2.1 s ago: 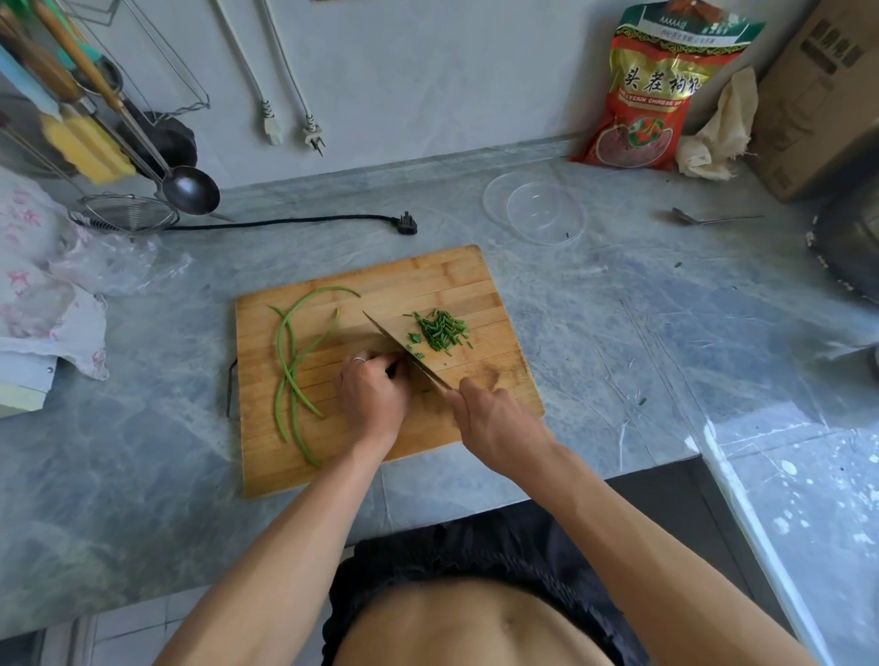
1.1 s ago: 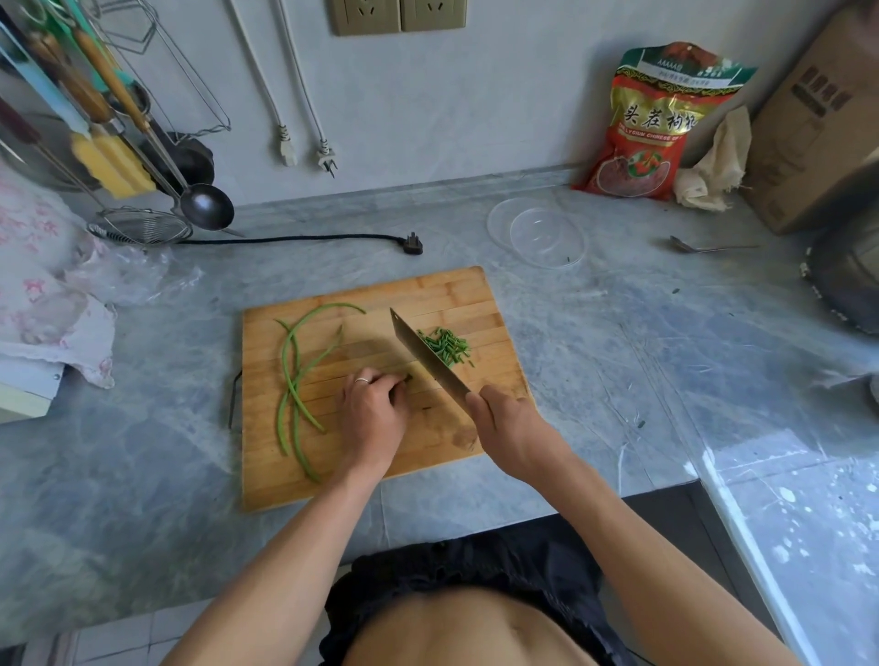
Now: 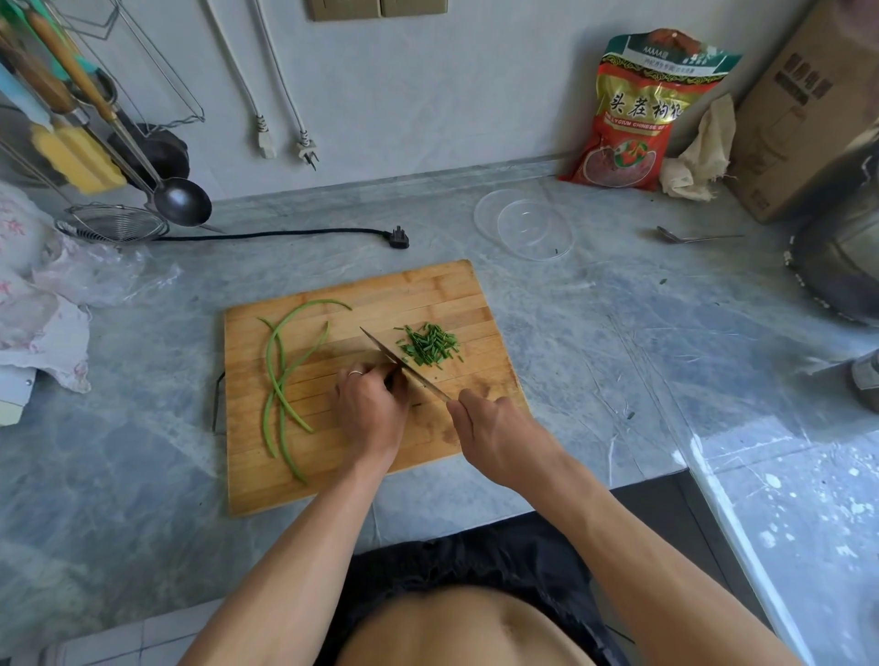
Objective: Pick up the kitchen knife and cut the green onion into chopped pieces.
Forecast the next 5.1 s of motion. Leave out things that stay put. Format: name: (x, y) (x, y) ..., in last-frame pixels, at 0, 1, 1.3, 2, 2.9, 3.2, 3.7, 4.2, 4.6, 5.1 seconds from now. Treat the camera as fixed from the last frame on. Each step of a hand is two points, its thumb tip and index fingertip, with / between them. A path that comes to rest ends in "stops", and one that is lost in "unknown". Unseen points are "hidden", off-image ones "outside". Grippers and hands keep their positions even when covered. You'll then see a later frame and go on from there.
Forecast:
kitchen cleaver with blue handle: (415, 373) (405, 372) (400, 354) (408, 371) (412, 377) (398, 370) (408, 372) (404, 367) (413, 340) (410, 366)
right hand: (452, 401)/(474, 424) (442, 406)/(459, 420) (435, 382)/(450, 402) (446, 393)/(464, 422) (449, 407)/(469, 426) (431, 399)/(450, 415) (443, 404)/(462, 420) (438, 398)/(457, 416) (446, 365)/(463, 388) (449, 394)/(466, 423)

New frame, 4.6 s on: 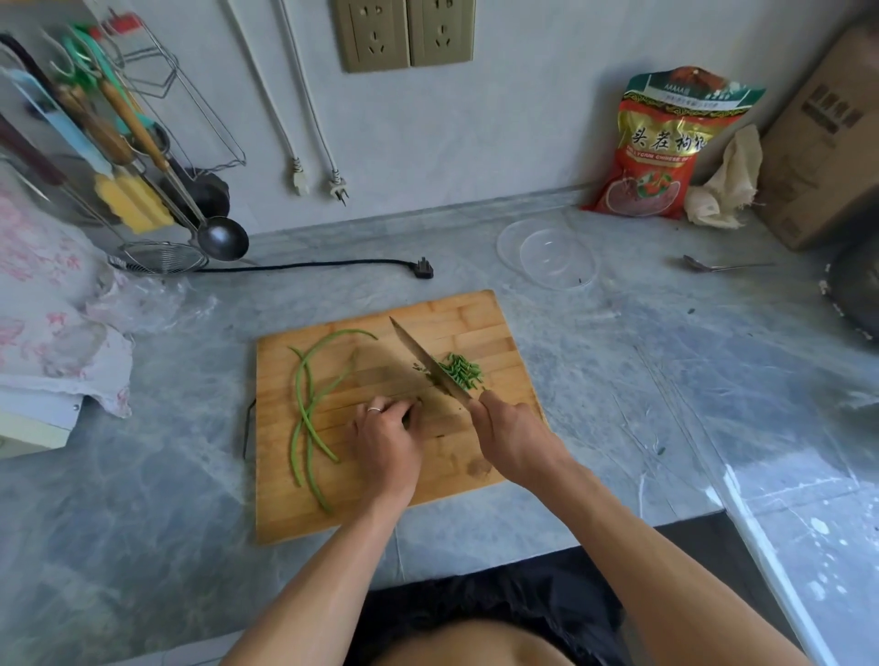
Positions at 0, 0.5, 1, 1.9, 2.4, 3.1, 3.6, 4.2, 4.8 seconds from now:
kitchen cleaver with blue handle: (438, 372) (434, 399) (433, 406) (418, 398) (420, 381) (440, 388) (419, 411) (422, 403) (410, 395)
left hand: (415, 411)/(415, 412) (411, 410)/(415, 407) (411, 406)/(416, 402) (412, 412)/(417, 413) (413, 411)/(419, 411) (398, 407)/(402, 401) (409, 413)/(411, 407) (410, 413)/(412, 413) (406, 423)/(412, 416)
right hand: (470, 398)/(488, 421) (474, 427)/(491, 458) (473, 432)/(493, 462) (455, 427)/(474, 447) (453, 406)/(469, 425) (482, 416)/(500, 449) (460, 438)/(484, 465) (461, 430)/(485, 451) (448, 423)/(469, 436)

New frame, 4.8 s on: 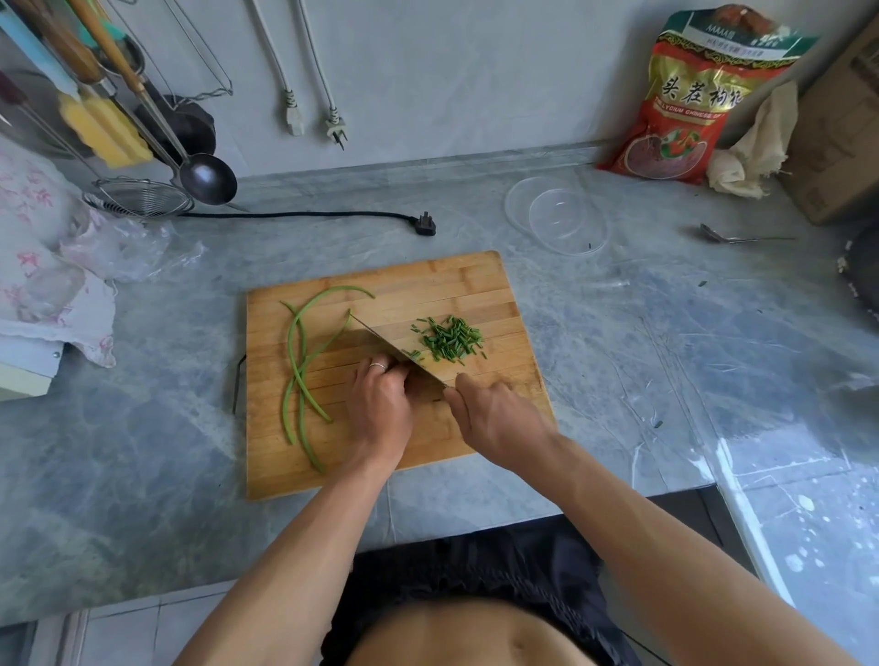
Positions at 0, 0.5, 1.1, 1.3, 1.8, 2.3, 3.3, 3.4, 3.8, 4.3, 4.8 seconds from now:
kitchen cleaver with blue handle: (409, 358) (410, 355) (433, 342) (434, 357) (420, 377) (409, 374) (410, 358) (416, 355) (420, 373) (413, 390) (398, 378)
small bunch of green onion stalks: (409, 367) (411, 369) (408, 370) (406, 370) (399, 377) (405, 370) (406, 374) (401, 377) stops
left hand: (403, 386)/(410, 379) (411, 381)/(414, 376) (398, 367)/(407, 370) (394, 382)/(398, 374) (399, 384)/(405, 369) (390, 395)/(402, 383) (397, 389)/(405, 376) (397, 385)/(404, 375) (398, 403)/(402, 384) (384, 396)/(399, 379) (399, 412)/(397, 400)
right hand: (448, 388)/(468, 403) (449, 383)/(467, 398) (471, 370)/(489, 398) (477, 390)/(497, 422) (464, 408)/(487, 431) (450, 399)/(472, 413) (450, 377)/(469, 395) (456, 374)/(476, 396) (459, 402)/(479, 432) (450, 424)/(467, 448) (431, 412)/(448, 427)

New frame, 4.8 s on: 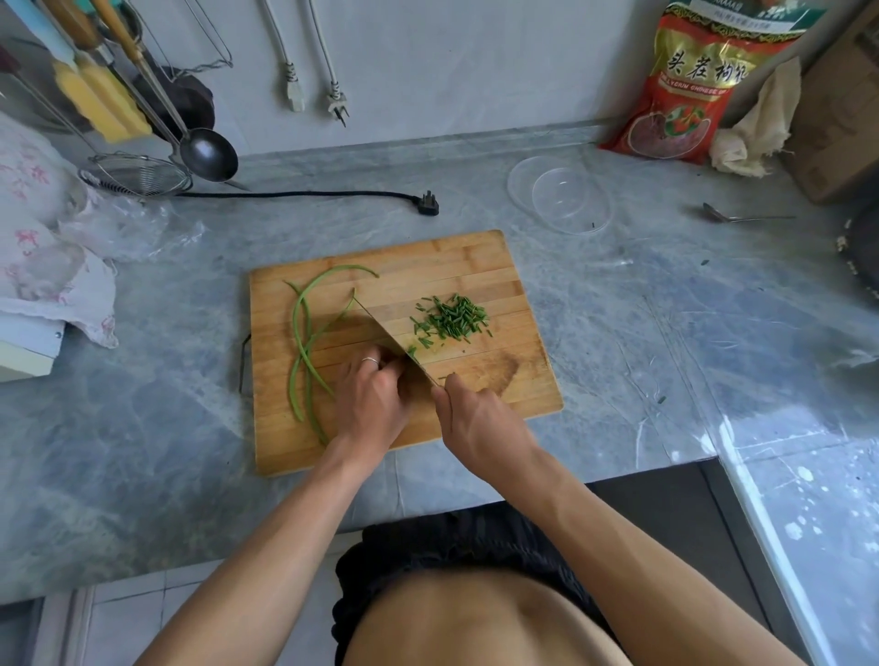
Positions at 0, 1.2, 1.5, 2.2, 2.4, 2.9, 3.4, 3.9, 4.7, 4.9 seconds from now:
kitchen cleaver with blue handle: (405, 353) (432, 323) (405, 333) (370, 304) (370, 292) (415, 284) (411, 326) (385, 333) (370, 298) (370, 287)
small bunch of green onion stalks: (407, 358) (405, 357) (402, 361) (398, 361) (397, 358) (400, 369) (398, 373) (394, 371) stops
left hand: (404, 390)/(402, 378) (391, 371)/(400, 361) (396, 379)/(401, 366) (395, 388)/(397, 376) (398, 385)/(398, 376) (392, 377)/(392, 375) (382, 400)/(387, 376) (397, 411)/(395, 390) (384, 406)/(392, 378) (380, 399)/(390, 380)
right hand: (438, 386)/(454, 402) (463, 351)/(470, 386) (439, 363)/(452, 397) (398, 331)/(413, 357) (400, 328)/(410, 353) (448, 322)/(442, 354) (444, 359)/(444, 391) (412, 378)/(413, 391) (392, 333)/(396, 364) (394, 323)/(395, 352)

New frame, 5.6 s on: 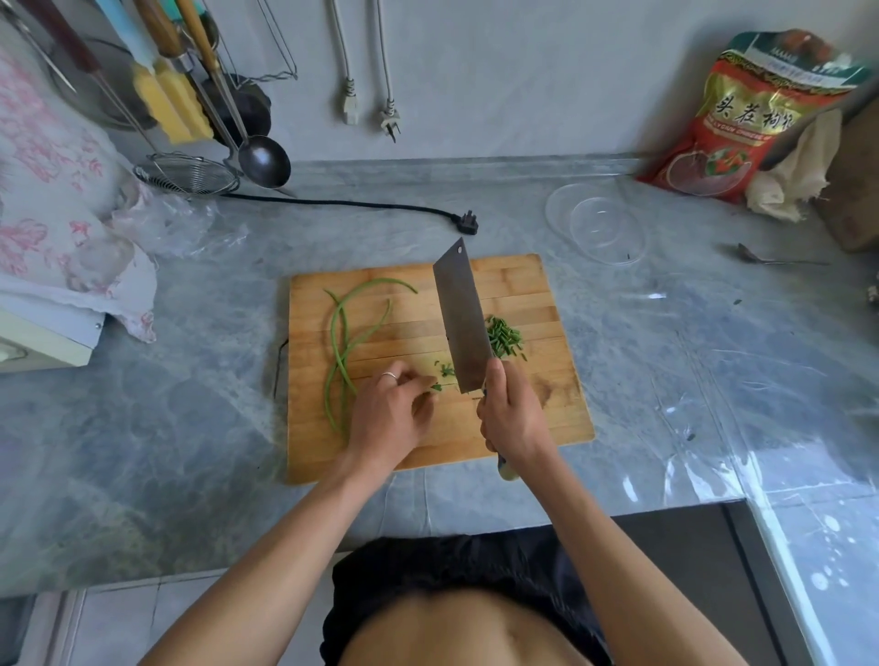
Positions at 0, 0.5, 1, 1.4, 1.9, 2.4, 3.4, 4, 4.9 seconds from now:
kitchen cleaver with blue handle: (466, 324) (501, 332) (509, 339) (526, 345) (528, 342) (529, 340) (489, 350) (505, 389) (461, 372)
small bunch of green onion stalks: (434, 387) (450, 373) hidden hidden hidden hidden hidden hidden hidden
left hand: (432, 395)/(433, 380) (443, 367)/(438, 383) (467, 340)/(471, 350) (466, 345)/(466, 354) (478, 313)/(481, 322) (457, 336)/(459, 351) (425, 330)/(436, 322) (475, 339)/(486, 323) (377, 375)/(386, 351)
right hand: (493, 356)/(482, 390) (532, 362)/(521, 399) (547, 368)/(537, 403) (564, 373)/(560, 405) (567, 371)/(564, 402) (570, 362)/(565, 398) (511, 387)/(535, 399) (515, 421)/(522, 403) (505, 392)/(501, 425)

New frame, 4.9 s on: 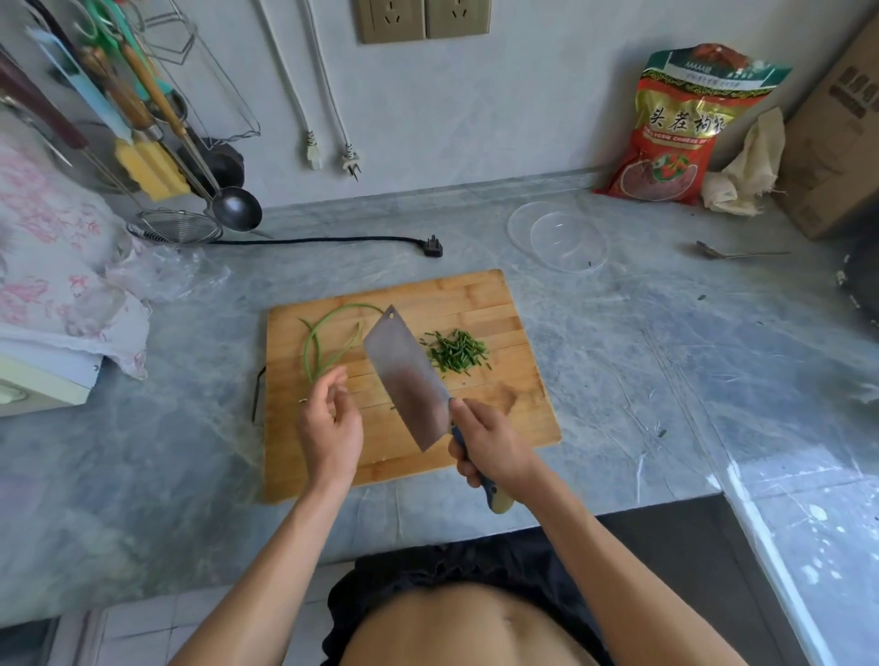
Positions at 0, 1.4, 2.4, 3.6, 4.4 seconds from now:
kitchen cleaver with blue handle: (411, 382) (428, 363) (488, 347) (478, 345) (475, 343)
left hand: (339, 393)/(347, 369) (379, 403)/(377, 372) (426, 338)/(437, 352) (447, 354)/(441, 331) (473, 417)/(422, 349)
right hand: (454, 397)/(453, 429) (459, 385)/(460, 416) (527, 374)/(517, 400) (505, 386)/(513, 414) (507, 377)/(515, 405)

